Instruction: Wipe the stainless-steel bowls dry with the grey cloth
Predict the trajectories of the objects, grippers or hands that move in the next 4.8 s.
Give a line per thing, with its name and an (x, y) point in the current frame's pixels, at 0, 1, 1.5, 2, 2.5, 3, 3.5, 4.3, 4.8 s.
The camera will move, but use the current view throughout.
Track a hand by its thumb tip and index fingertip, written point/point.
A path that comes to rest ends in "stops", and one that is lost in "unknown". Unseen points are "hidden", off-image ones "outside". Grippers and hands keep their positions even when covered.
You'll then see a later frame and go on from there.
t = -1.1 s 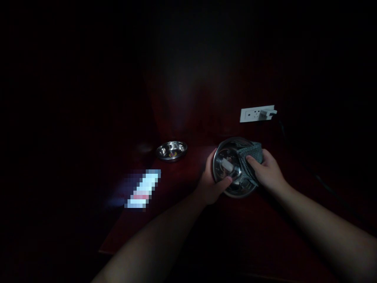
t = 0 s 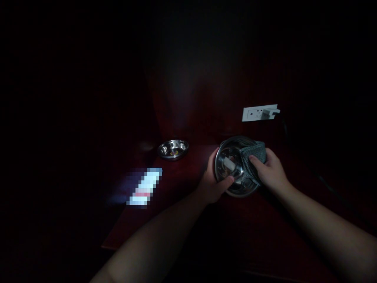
stainless-steel bowl: (238, 166) (236, 166) (236, 165) (237, 165) (239, 170) (236, 167) (235, 167) (239, 175) (239, 174)
left hand: (236, 180)/(220, 149) (235, 178)/(219, 148) (236, 178)/(220, 148) (234, 177)/(220, 147) (233, 179)/(223, 151) (234, 178)/(219, 149) (227, 174)/(223, 151) (226, 176)/(226, 156) (226, 172)/(223, 155)

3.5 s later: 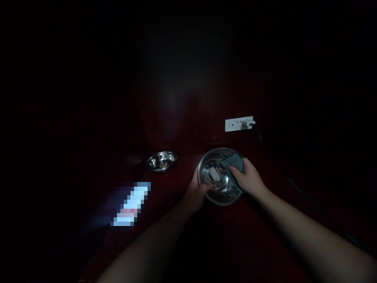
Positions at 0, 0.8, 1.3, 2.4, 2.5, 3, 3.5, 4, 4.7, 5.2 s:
stainless-steel bowl: (221, 176) (224, 184) (224, 183) (223, 174) (223, 174) (221, 173) (221, 173) (222, 173) (219, 172) (218, 172)
left hand: (213, 184)/(209, 162) (212, 186)/(211, 166) (211, 182)/(209, 165) (218, 188)/(209, 162) (219, 189)/(208, 162) (220, 190)/(203, 161) (220, 189)/(204, 161) (220, 190)/(205, 159) (214, 185)/(202, 160) (215, 186)/(203, 160)
right hand: (230, 167)/(234, 166) (230, 167)/(239, 167) (231, 164)/(239, 167) (234, 160)/(240, 162) (234, 161)/(239, 163) (231, 163)/(234, 161) (230, 167)/(234, 162) stops

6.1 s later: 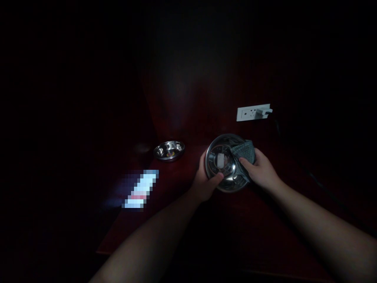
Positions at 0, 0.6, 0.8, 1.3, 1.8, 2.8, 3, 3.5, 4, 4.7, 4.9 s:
stainless-steel bowl: (227, 163) (230, 164) (232, 165) (234, 168) (235, 168) (234, 162) (233, 162) (232, 162) (234, 162) (235, 165) (234, 166)
left hand: (225, 176)/(212, 150) (226, 177)/(216, 150) (227, 177)/(217, 148) (230, 181)/(220, 149) (232, 184)/(217, 150) (232, 183)/(215, 148) (232, 183)/(215, 148) (231, 182)/(215, 149) (230, 181)/(215, 148) (230, 180)/(220, 150) (226, 180)/(218, 152)
right hand: (239, 158)/(241, 153) (240, 158)/(242, 152) (241, 158)/(243, 153) (243, 156)/(246, 152) (243, 155)/(247, 153) (242, 155)/(244, 150) (242, 155)/(243, 150) (242, 155)/(243, 150) (242, 155)/(244, 150) (253, 150)/(252, 154) (254, 149)/(253, 155)

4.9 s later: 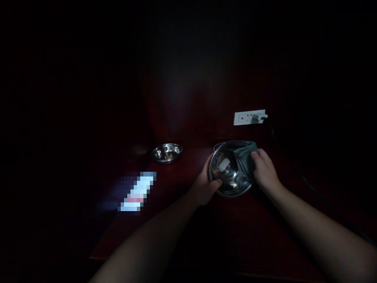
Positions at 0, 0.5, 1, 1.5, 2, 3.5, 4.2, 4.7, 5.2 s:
stainless-steel bowl: (232, 168) (230, 164) (229, 165) (229, 164) (228, 165) (229, 165) (227, 163) (230, 165) (225, 163)
left hand: (224, 182)/(216, 154) (227, 182)/(212, 152) (225, 181)/(214, 152) (226, 181)/(215, 151) (225, 180)/(215, 152) (228, 181)/(216, 151) (227, 180)/(212, 150) (230, 184)/(216, 150) (226, 182)/(209, 150)
right hand: (251, 152)/(249, 158) (248, 152)/(250, 157) (243, 155)/(246, 159) (243, 155)/(245, 159) (243, 154)/(245, 158) (243, 154)/(246, 157) (240, 158)/(243, 155) (241, 155)/(242, 154) (243, 154)/(240, 154)

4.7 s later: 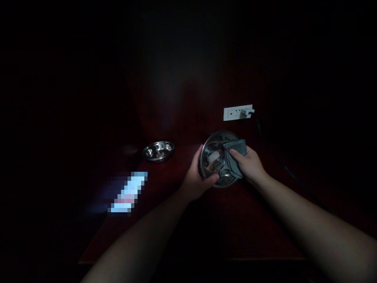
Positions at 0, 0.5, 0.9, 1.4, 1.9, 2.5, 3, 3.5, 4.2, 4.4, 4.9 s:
left hand: (220, 177)/(206, 146) (217, 176)/(200, 146) (215, 177)/(201, 147) (217, 178)/(202, 145) (215, 178)/(199, 147) (212, 174)/(197, 148) (212, 173)/(199, 148) (212, 173)/(197, 148) (213, 178)/(203, 147) (216, 178)/(196, 147) (212, 175)/(199, 150)

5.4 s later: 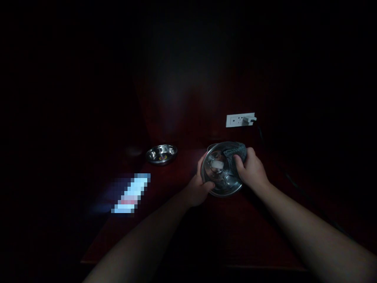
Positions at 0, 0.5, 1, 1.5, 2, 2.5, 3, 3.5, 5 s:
left hand: (217, 184)/(208, 153) (218, 182)/(208, 154) (214, 179)/(212, 163) (213, 181)/(212, 164) (210, 179)/(210, 165) (210, 179)/(210, 164) (211, 179)/(205, 158) stops

